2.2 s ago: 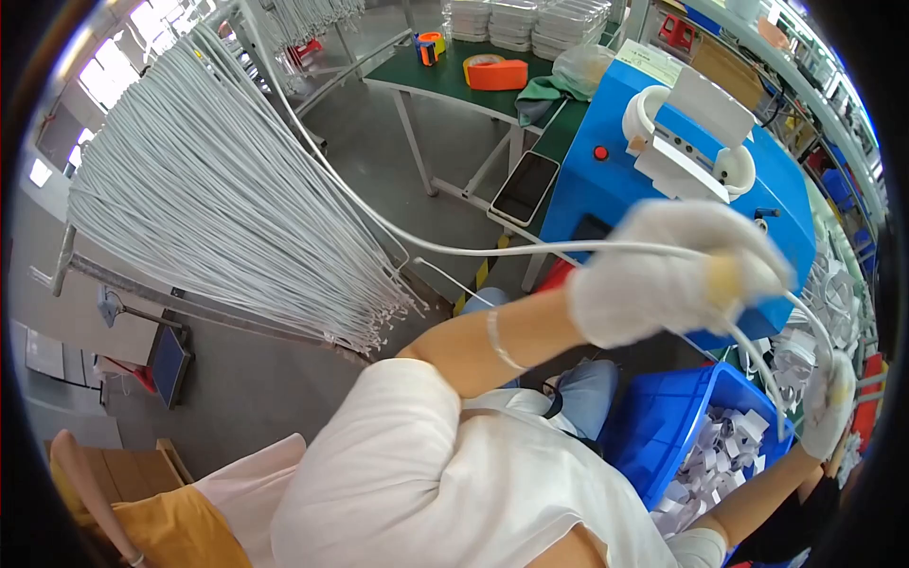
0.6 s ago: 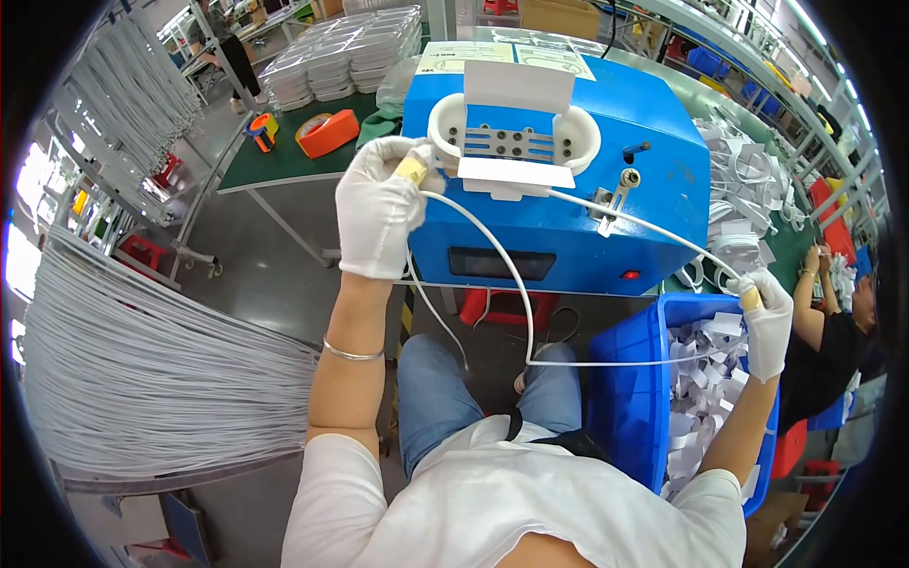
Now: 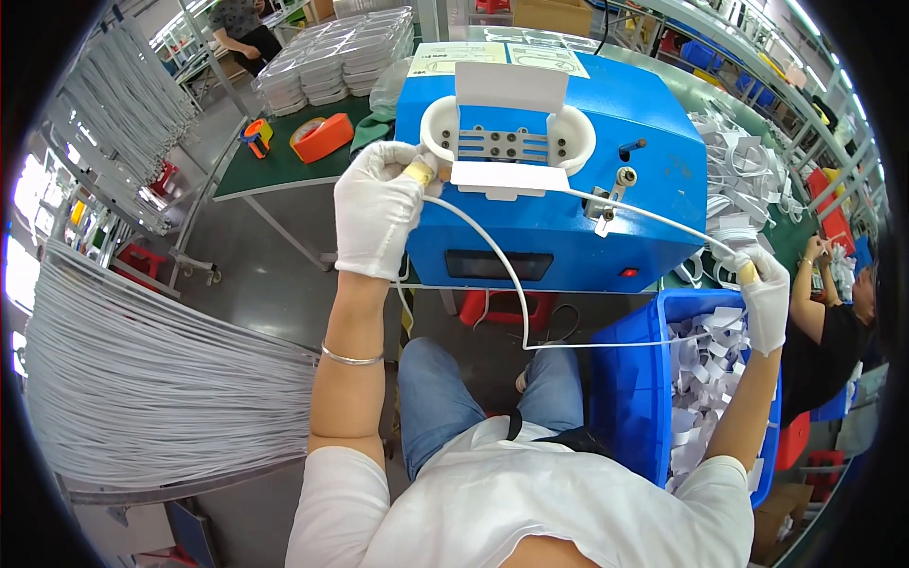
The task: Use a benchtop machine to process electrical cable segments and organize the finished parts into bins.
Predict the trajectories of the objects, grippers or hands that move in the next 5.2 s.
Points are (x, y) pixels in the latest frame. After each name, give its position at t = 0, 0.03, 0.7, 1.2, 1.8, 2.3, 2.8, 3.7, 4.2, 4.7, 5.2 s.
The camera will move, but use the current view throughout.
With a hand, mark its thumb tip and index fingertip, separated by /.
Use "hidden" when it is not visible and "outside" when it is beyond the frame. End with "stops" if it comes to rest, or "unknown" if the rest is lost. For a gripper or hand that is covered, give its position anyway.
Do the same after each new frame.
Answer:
white cable: (646, 216) (653, 213) (658, 156) (679, 176) (666, 187) (653, 176) (560, 174) (566, 149) (425, 147) (575, 144) (568, 158)
white cardboard sleeve: (510, 131) (510, 131) (510, 131) (510, 131) (510, 131) (510, 131) (510, 131) (510, 131) (492, 138) (507, 131) (507, 136)
left hand: (435, 155)/(427, 158) (439, 156)/(430, 159) (365, 228)/(344, 188) (466, 377)/(479, 354) (542, 412)/(549, 395) (526, 406)/(531, 392) (570, 360)/(585, 331) (420, 100)/(434, 89) (424, 119)/(434, 93) (473, 103)/(475, 94) (476, 118)/(480, 83)
right hand: (740, 261)/(735, 262) (743, 258)/(737, 259) (718, 157)/(712, 160) (748, 213)/(743, 220) (730, 231)/(725, 239) (719, 220)/(714, 221) (677, 197)/(674, 211) (555, 54)/(548, 43) (534, 114)/(533, 105) (527, 77)/(512, 84) (521, 99)/(511, 89)

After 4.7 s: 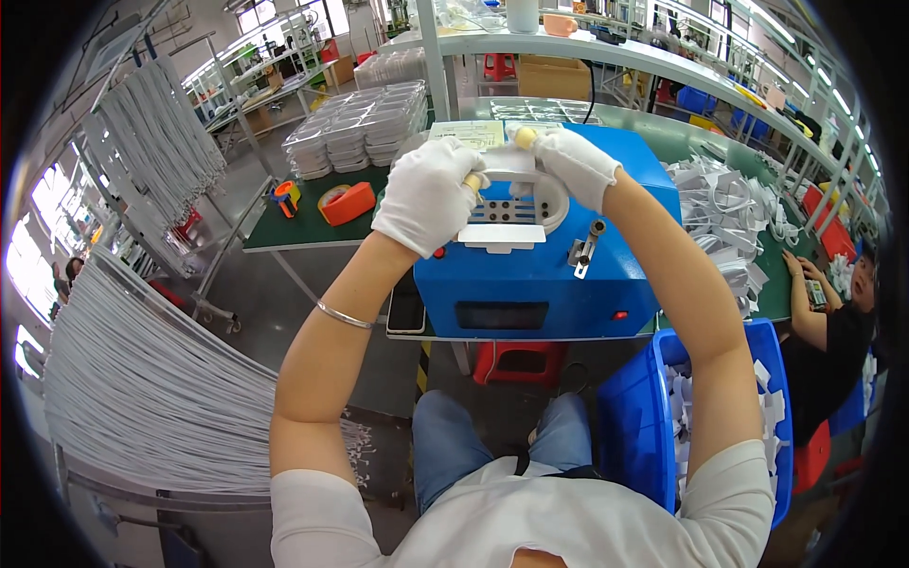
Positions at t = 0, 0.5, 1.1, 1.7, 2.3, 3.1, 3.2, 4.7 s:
white cable: (558, 206) (552, 218) (557, 209) (555, 207) (438, 198) (709, 259) (717, 264) hidden
white cardboard sleeve: (503, 199) (502, 203) (499, 205) (497, 206) (487, 205) (718, 270) (724, 274) hidden
left hand: (476, 177)/(477, 170) (479, 190)/(482, 161) (474, 184)/(477, 169) (428, 212)/(431, 187) (460, 249)/(480, 230) (460, 365)/(456, 332) (463, 361)/(459, 330) (520, 210)/(509, 202)
right hand: (518, 154)/(508, 159) (513, 173)/(505, 165) (508, 173)/(511, 171) (540, 161)/(532, 165) (519, 189)/(512, 179) (726, 261)/(721, 269) (729, 290)/(727, 295) (529, 307)/(521, 287)

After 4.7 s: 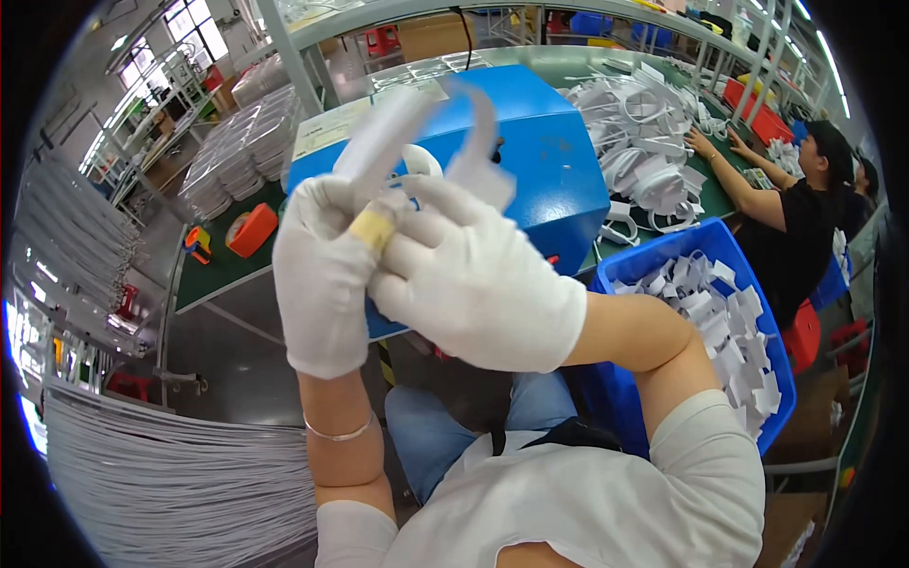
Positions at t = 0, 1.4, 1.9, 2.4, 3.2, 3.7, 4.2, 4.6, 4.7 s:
white cardboard sleeve: (419, 142) (356, 186) stops
white cable: hidden hidden hidden (143, 414) (324, 341) (392, 370) (418, 307) (427, 254) (446, 238)
left hand: (375, 193)/(362, 189) (362, 245)/(376, 246) (233, 316)/(220, 312) (143, 401)/(144, 396) (352, 392)/(352, 332) (185, 418)/(213, 422) (323, 284)/(366, 283) (297, 257)/(306, 252) (297, 245)/(305, 242)
right hand: (421, 300)/(404, 281) (375, 137)/(377, 134) (486, 142)/(475, 112) (495, 226)/(479, 201) (566, 285)/(549, 297) (656, 242)/(647, 235) (484, 325)/(477, 291) (531, 263)/(531, 258) (547, 247)/(549, 245)

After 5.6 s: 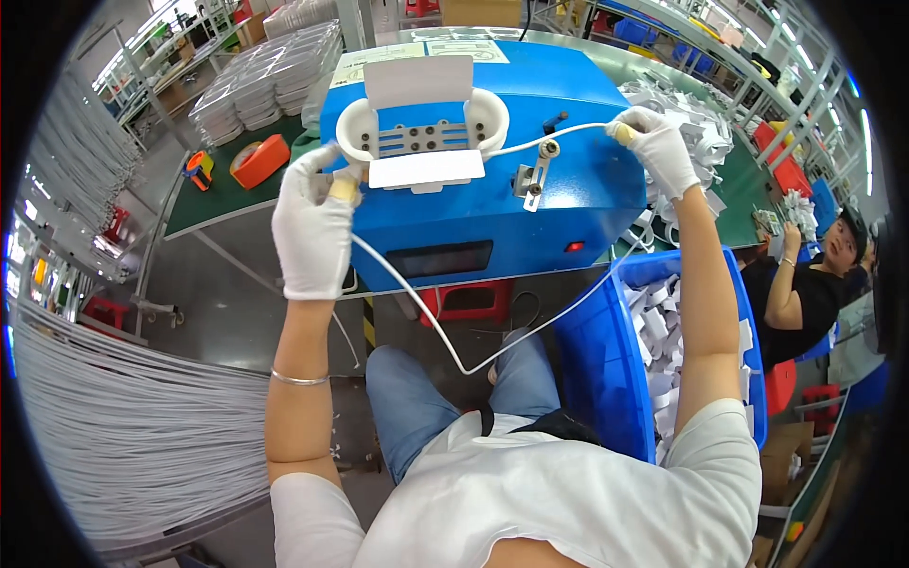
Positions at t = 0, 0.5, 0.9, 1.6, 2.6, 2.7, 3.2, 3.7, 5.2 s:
white cable: (568, 131) (594, 134) (595, 149) (568, 151) (487, 141) (480, 138) (490, 130) (473, 143) (498, 135)
left hand: (353, 171)/(336, 156) (336, 310)/(337, 278) (454, 402)/(470, 381) (487, 405)/(494, 389) (419, 121)/(443, 100) (419, 53)/(449, 44) (330, 105)/(344, 92) (373, 109)/(384, 84) (396, 111)/(395, 85)
right hand: (613, 127)/(615, 130) (661, 143)/(663, 150) (687, 190)/(687, 199) (658, 191)/(656, 200) (550, 71)/(566, 65) (500, 40)/(515, 33) (468, 57)/(462, 44) (464, 109)/(451, 95) (449, 86)/(430, 77)

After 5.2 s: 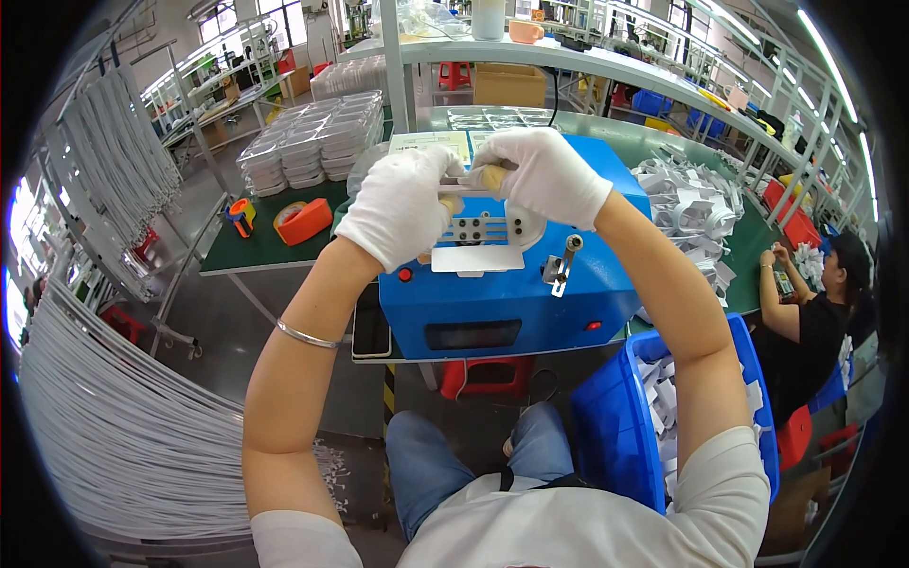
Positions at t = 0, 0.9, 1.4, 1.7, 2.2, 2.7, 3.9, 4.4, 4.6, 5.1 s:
white cardboard sleeve: (474, 222) (478, 223) (473, 226) (474, 222) (491, 203) hidden hidden hidden hidden hidden
white cable: (533, 227) (537, 227) (533, 224) (532, 230) (435, 167) hidden hidden hidden hidden hidden
left hand: (448, 200)/(449, 176) (450, 199)/(447, 183) (386, 221)/(380, 195) (381, 237)/(380, 203) (490, 367)/(486, 266) (492, 315)/(494, 297) (503, 348)/(480, 300) (559, 372)/(544, 305) (521, 354)/(526, 302) (516, 355)/(509, 304)
right hand: (493, 181)/(478, 172) (476, 187)/(483, 185) (518, 170)/(500, 173) (502, 197)/(492, 175) (525, 182)/(497, 168) (700, 190)/(687, 184) (499, 362)/(501, 329) (494, 371)/(494, 347) (489, 386)/(476, 360) (506, 383)/(507, 370)

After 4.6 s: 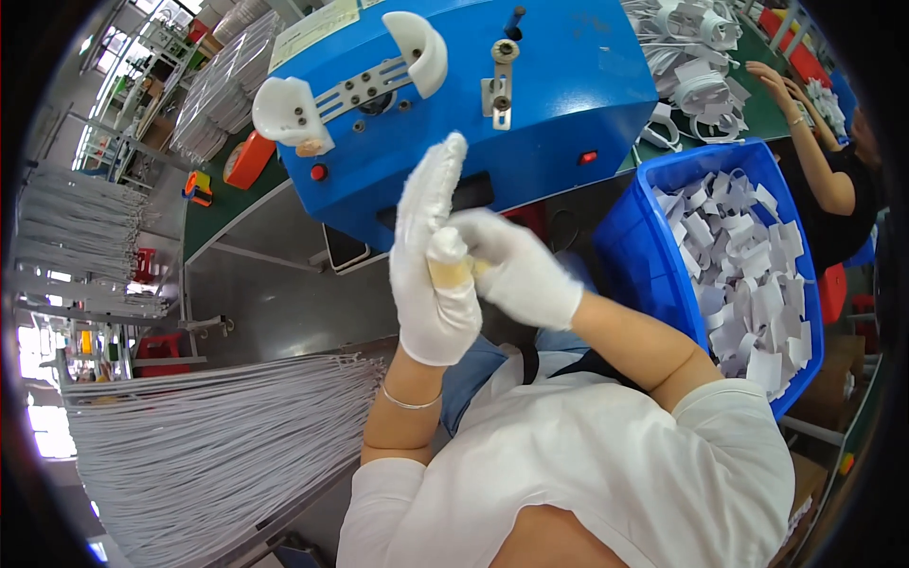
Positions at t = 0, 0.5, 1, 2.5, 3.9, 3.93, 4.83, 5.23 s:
white cardboard sleeve: hidden hidden hidden (772, 272) (345, 75) (344, 76) (334, 85) (356, 70)
left hand: (452, 236)/(454, 155) (458, 234)/(437, 164) (458, 271)/(425, 163) (480, 231)/(495, 210) (274, 93)/(266, 68) (268, 94)/(259, 70) (359, 146)/(380, 140) (175, 322)/(162, 336)
right hand: (464, 269)/(438, 241) (460, 273)/(462, 252) (447, 283)/(454, 266) (793, 294)/(792, 279) outside outside (338, 31)/(362, 35) outside

